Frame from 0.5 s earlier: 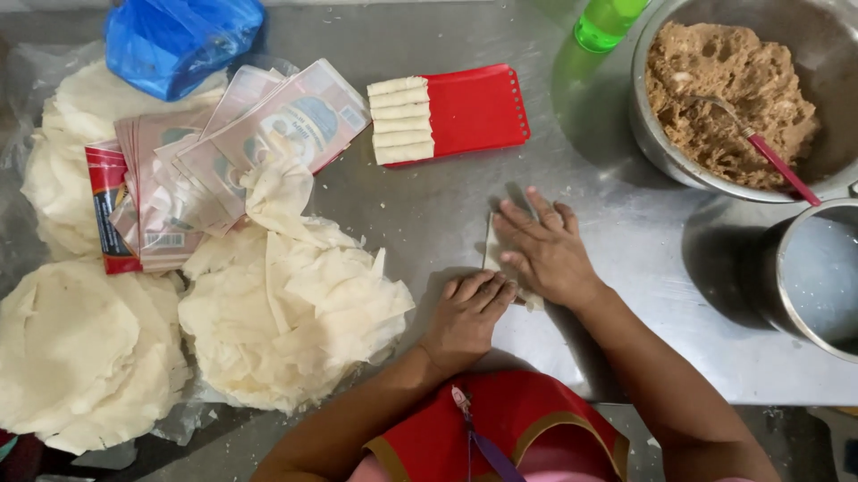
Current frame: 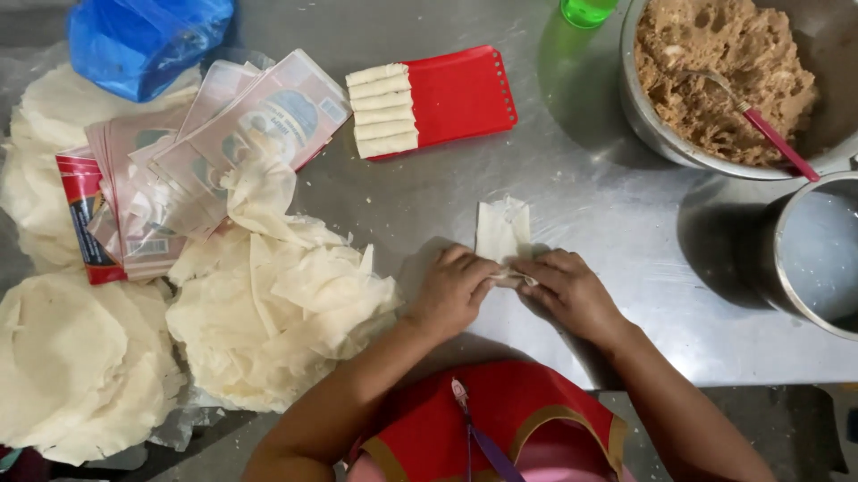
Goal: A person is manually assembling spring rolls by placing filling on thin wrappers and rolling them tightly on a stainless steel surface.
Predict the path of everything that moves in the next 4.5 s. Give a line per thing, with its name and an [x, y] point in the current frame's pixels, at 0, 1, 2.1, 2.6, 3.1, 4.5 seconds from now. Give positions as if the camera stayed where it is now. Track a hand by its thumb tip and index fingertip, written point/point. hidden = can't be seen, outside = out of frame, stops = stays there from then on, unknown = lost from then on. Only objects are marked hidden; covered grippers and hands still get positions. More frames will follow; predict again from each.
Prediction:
spring roll: [505, 254] [508, 239] [512, 220] [513, 205] [474, 195] [416, 61]
crumpled thin spring roll wrapper: [261, 191] [261, 191] [261, 191] [261, 191] [261, 191] [222, 190]
left hand: [493, 279]/[500, 267] [499, 249]/[504, 243] [518, 252]/[507, 202] [513, 246]/[505, 199] [401, 137]/[377, 101] [273, 193]/[266, 187]
right hand: [519, 290]/[514, 265] [512, 244]/[519, 230] [516, 188]/[522, 187] [543, 208]/[519, 203] [496, 203]/[489, 186] [432, 214]/[425, 185]

